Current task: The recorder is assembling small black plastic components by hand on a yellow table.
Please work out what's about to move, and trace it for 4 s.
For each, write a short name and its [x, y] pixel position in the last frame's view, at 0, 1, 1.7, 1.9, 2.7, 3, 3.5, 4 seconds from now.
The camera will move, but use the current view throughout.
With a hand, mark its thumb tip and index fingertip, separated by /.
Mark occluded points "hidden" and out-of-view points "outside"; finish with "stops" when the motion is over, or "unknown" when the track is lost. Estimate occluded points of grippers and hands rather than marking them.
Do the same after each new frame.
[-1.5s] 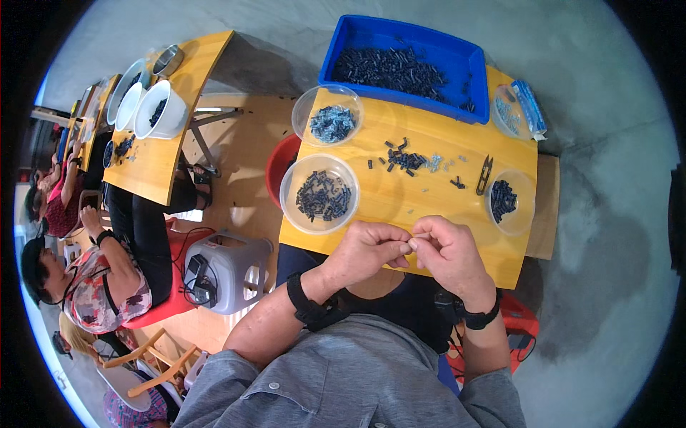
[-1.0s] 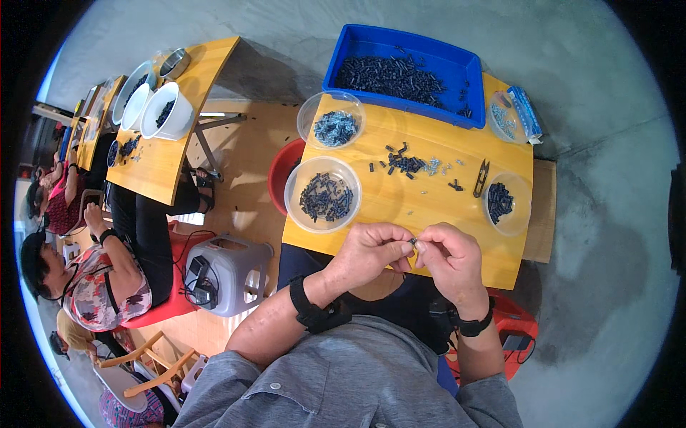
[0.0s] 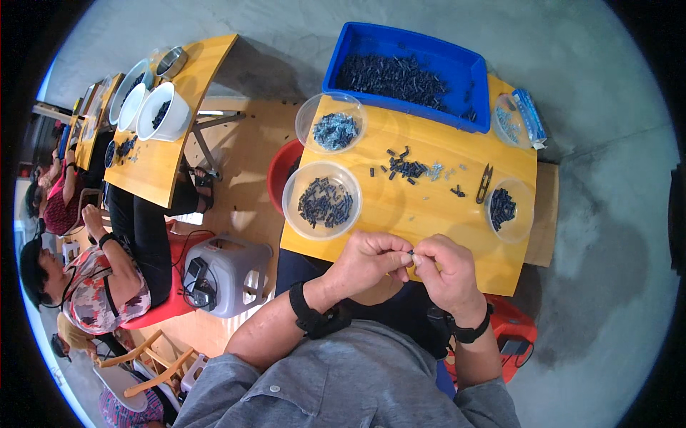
small black plastic housing: [412, 253] [398, 262] [393, 261] [389, 253] [392, 247] stops
small black plastic piece: hidden hidden hidden [408, 172] [427, 192] hidden hidden hidden
left hand: [410, 257]/[415, 257] [394, 267]/[396, 265] [391, 265]/[393, 264] [386, 259]/[389, 257] [390, 253]/[394, 251] [387, 251]/[391, 247] stops
right hand: [419, 257]/[419, 254] [413, 177]/[412, 171] [409, 174]/[413, 174] [414, 174]/[415, 176] [436, 192]/[432, 188] [422, 196]/[420, 195] [415, 184]/[410, 178] [414, 180]/[411, 180]

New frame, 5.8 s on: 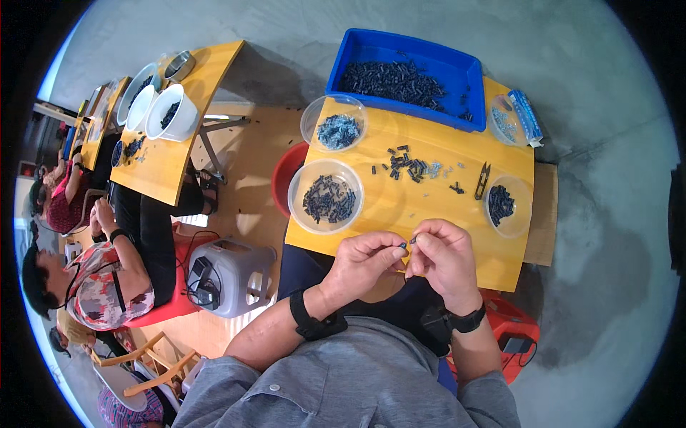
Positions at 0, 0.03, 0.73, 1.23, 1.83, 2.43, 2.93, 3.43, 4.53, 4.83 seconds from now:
left hand: [398, 249]/[404, 246] [399, 249]/[405, 246] [400, 250]/[406, 247] [402, 251]/[407, 246] [402, 246]/[407, 241] [400, 244]/[407, 240] [400, 242]/[405, 239] [403, 241]/[407, 242] [412, 243]/[419, 245] [414, 250]/[422, 248]
right hand: [425, 237]/[418, 233] [424, 237]/[417, 233] [418, 238]/[412, 233] [416, 241]/[413, 237] [415, 235]/[412, 231] [415, 233]/[411, 231] [414, 233]/[411, 229] [411, 232]/[412, 231] [421, 241]/[420, 232] [422, 245]/[421, 236]

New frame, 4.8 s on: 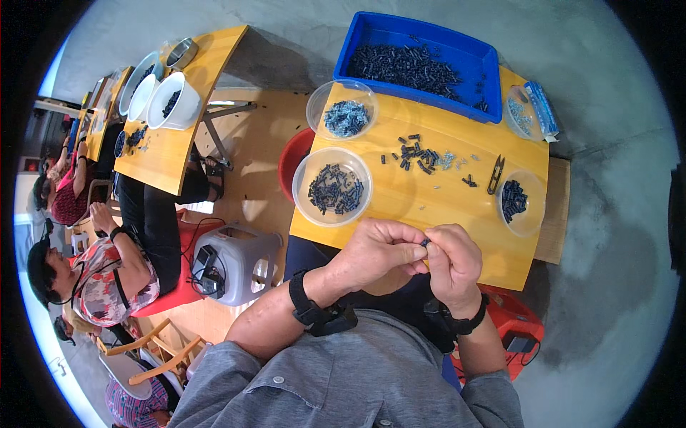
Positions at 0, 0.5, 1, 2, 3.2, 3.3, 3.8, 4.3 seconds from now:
small black plastic housing: [424, 243] [423, 247] [426, 241] [425, 276] [430, 254] [427, 258] hidden hidden
left hand: [424, 248]/[431, 246] [421, 250]/[427, 251] [422, 249]/[428, 247] [420, 281]/[435, 277] [426, 261]/[434, 259] [426, 264]/[434, 260] [406, 248]/[411, 237] [394, 237]/[399, 236]
right hand: [432, 243]/[431, 234] [430, 244]/[428, 238] [451, 243]/[441, 238] [436, 260]/[423, 296] [449, 239]/[418, 256] [442, 240]/[416, 262] [509, 201]/[511, 206] [441, 181]/[442, 178]

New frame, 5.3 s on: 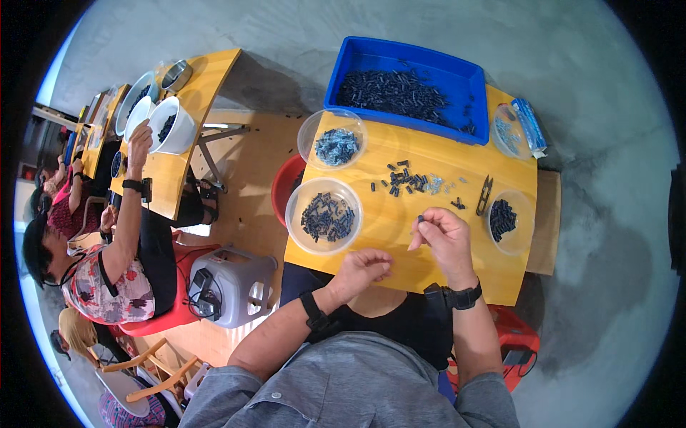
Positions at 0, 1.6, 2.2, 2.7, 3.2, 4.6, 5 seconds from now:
small black plastic housing: [420, 218] [392, 264] [398, 268] [399, 269] [397, 268] [408, 277] [406, 275]
left hand: [386, 264]/[392, 260] [390, 270]/[394, 267] [393, 273]/[398, 270] [395, 275]/[399, 272] [394, 273]/[399, 272] [407, 281]/[413, 277] [408, 280]/[413, 278]
right hand: [423, 224]/[420, 221] [425, 233]/[423, 233] [411, 266]/[409, 266] [407, 264]/[404, 268] [405, 264]/[403, 270] [418, 284]/[417, 280] [418, 280]/[416, 277]

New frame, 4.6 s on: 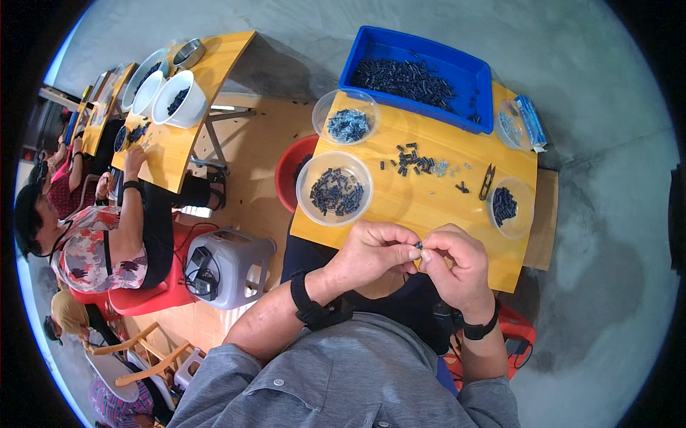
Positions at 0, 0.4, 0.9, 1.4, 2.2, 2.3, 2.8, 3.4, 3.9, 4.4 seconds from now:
small black plastic housing: [418, 246] [417, 244] [408, 246] [401, 247] [393, 245] [393, 246] [397, 236] [407, 234] [405, 244] [406, 242]
small black plastic insert: hidden hidden hidden hidden hidden hidden hidden [432, 201] [417, 238] [413, 238]
left hand: [417, 250]/[422, 248] [418, 249]/[422, 249] [412, 250]/[415, 251] [400, 252]/[400, 251] [393, 250]/[392, 249] [392, 250]/[392, 249] [395, 242]/[397, 240] [404, 239]/[408, 236] [404, 250]/[408, 248] [404, 249]/[409, 246]
right hand: [428, 252]/[428, 248] [428, 248]/[427, 245] [415, 249]/[416, 248] [435, 181]/[436, 180] [429, 180]/[429, 174] [429, 180]/[428, 174] [426, 181]/[428, 178] [437, 203]/[432, 199] [425, 240]/[421, 234] [420, 238]/[416, 234]

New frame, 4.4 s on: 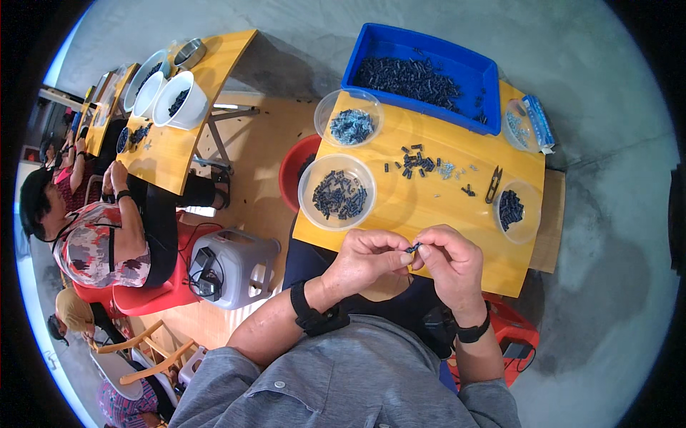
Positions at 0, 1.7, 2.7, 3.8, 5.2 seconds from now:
left hand: [407, 256]/[412, 253] [414, 252]/[422, 250] [415, 262]/[422, 256] [412, 272]/[424, 267] [392, 245]/[395, 244]
right hand: [424, 246]/[420, 242] [424, 245]/[420, 241] [443, 239]/[416, 276] [414, 251]/[416, 284] [424, 177]/[429, 179]

